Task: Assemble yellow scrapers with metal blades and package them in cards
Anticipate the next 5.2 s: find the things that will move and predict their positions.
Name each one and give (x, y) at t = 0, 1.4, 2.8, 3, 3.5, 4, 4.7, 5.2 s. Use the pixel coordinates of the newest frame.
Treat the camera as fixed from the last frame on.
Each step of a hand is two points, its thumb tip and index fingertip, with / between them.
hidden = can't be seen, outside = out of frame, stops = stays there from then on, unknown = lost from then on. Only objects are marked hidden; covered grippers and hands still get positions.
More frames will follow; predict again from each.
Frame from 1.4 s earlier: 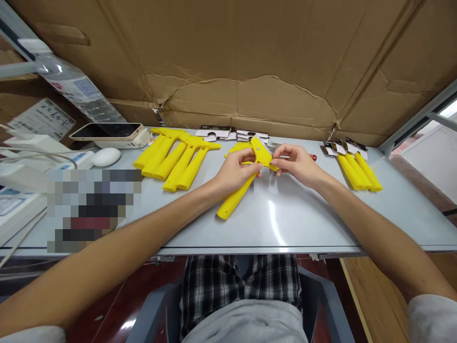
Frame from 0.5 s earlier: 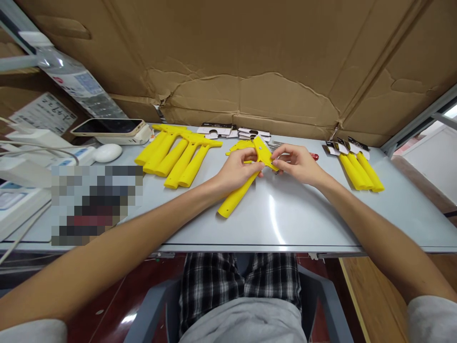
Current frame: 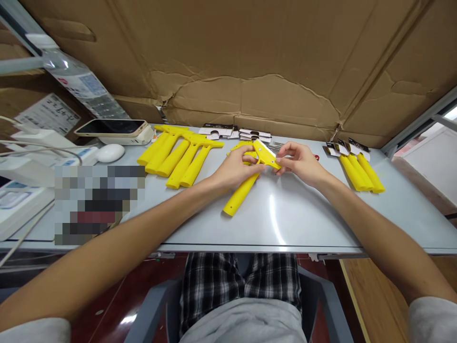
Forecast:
yellow scraper with metal blade: (252, 175) (250, 159) (259, 177) (261, 179) (262, 184) (262, 184) (260, 179) (259, 178)
red-handled screwdriver: (312, 157) (312, 157) (312, 157) (312, 157) (312, 157) (312, 157) (312, 157) (297, 153)
small metal screw: hidden (276, 169) (285, 146) (284, 147) (276, 156) (275, 157) hidden hidden
left hand: (268, 168)/(262, 152) (250, 166)/(261, 141) (270, 164)/(269, 155) (273, 167)/(271, 156) (278, 169)/(274, 159) (279, 170)/(276, 160) (268, 165)/(267, 157) (267, 163)/(266, 155)
right hand: (272, 161)/(280, 156) (283, 172)/(277, 173) (290, 152)/(283, 151) (286, 148)/(282, 147) (275, 156)/(273, 155) (275, 156)/(273, 155) (289, 149)/(287, 136) (302, 159)/(305, 155)

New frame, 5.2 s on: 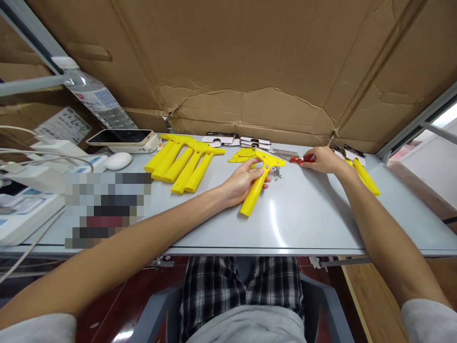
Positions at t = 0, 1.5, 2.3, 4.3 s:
red-handled screwdriver: (296, 159) (330, 129) (325, 130) (315, 132)
right hand: (300, 164)/(303, 161) (360, 108)/(365, 100) (350, 111)/(357, 102) (361, 112)/(373, 89)

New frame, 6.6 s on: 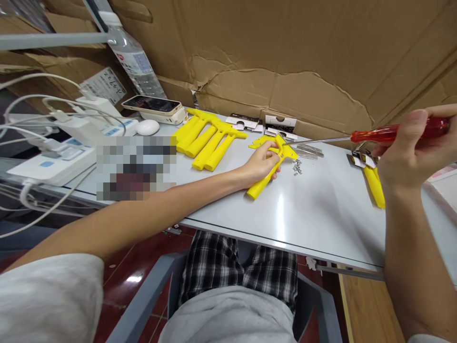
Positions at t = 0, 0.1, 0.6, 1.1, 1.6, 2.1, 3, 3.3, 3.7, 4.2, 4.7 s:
red-handled screwdriver: (357, 137) (356, 136) (354, 135) (352, 135) (349, 137) stops

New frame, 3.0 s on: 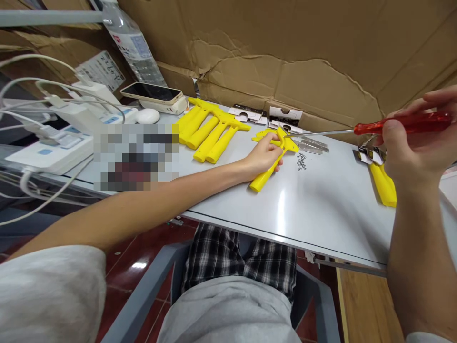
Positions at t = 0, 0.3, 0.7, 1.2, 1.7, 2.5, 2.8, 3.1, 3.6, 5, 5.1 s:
right hand: (388, 129)/(418, 100) (393, 127)/(417, 97) (384, 125)/(411, 99) (382, 129)/(409, 100) (375, 124)/(403, 106) (376, 132)/(401, 106) (372, 134)/(402, 103) (378, 137)/(403, 105) (375, 132)/(402, 104) (366, 130)/(403, 104) (366, 129)/(402, 106)

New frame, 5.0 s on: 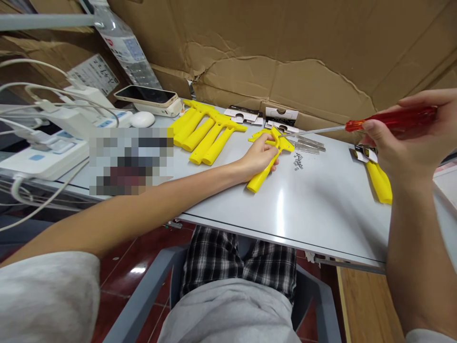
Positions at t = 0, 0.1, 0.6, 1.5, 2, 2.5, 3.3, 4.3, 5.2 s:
right hand: (361, 128)/(396, 103) (361, 127)/(395, 104) (369, 123)/(397, 108) (365, 132)/(395, 105) (364, 134)/(393, 106) (370, 131)/(398, 106) (370, 132)/(393, 105) (363, 133)/(400, 98) (362, 134)/(391, 102)

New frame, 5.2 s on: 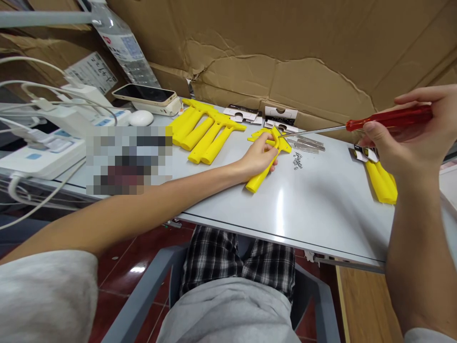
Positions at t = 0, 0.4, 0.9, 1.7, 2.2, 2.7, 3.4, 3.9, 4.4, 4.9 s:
yellow scraper with metal blade: (267, 164) (268, 163) (268, 164) (267, 164) (268, 163) (267, 162) (272, 155) (280, 157) (293, 154) (312, 143)
red-handled screwdriver: (351, 126) (349, 126) (352, 127) (352, 130) (350, 124) (364, 118) (328, 146) (333, 148) stops
black and white packaging card: (281, 113) (281, 113) (281, 113) (281, 113) (281, 113) (281, 113) (281, 113) (281, 113) (281, 114) (289, 91)
left hand: (277, 150)/(277, 143) (276, 150)/(277, 144) (277, 150)/(277, 143) (277, 149)/(277, 144) (277, 150)/(276, 144) (280, 149)/(281, 142) (283, 138)/(285, 140) (290, 142)/(285, 135) (273, 125)/(274, 110) (280, 113)/(276, 110)
right hand: (361, 133)/(390, 101) (356, 140)/(390, 98) (353, 139)/(390, 101) (400, 108)/(389, 120) (365, 128)/(387, 104) (386, 106)/(398, 117) (330, 148)/(338, 149) (271, 160)/(274, 157) (287, 154)/(291, 152) (307, 135)/(308, 141)

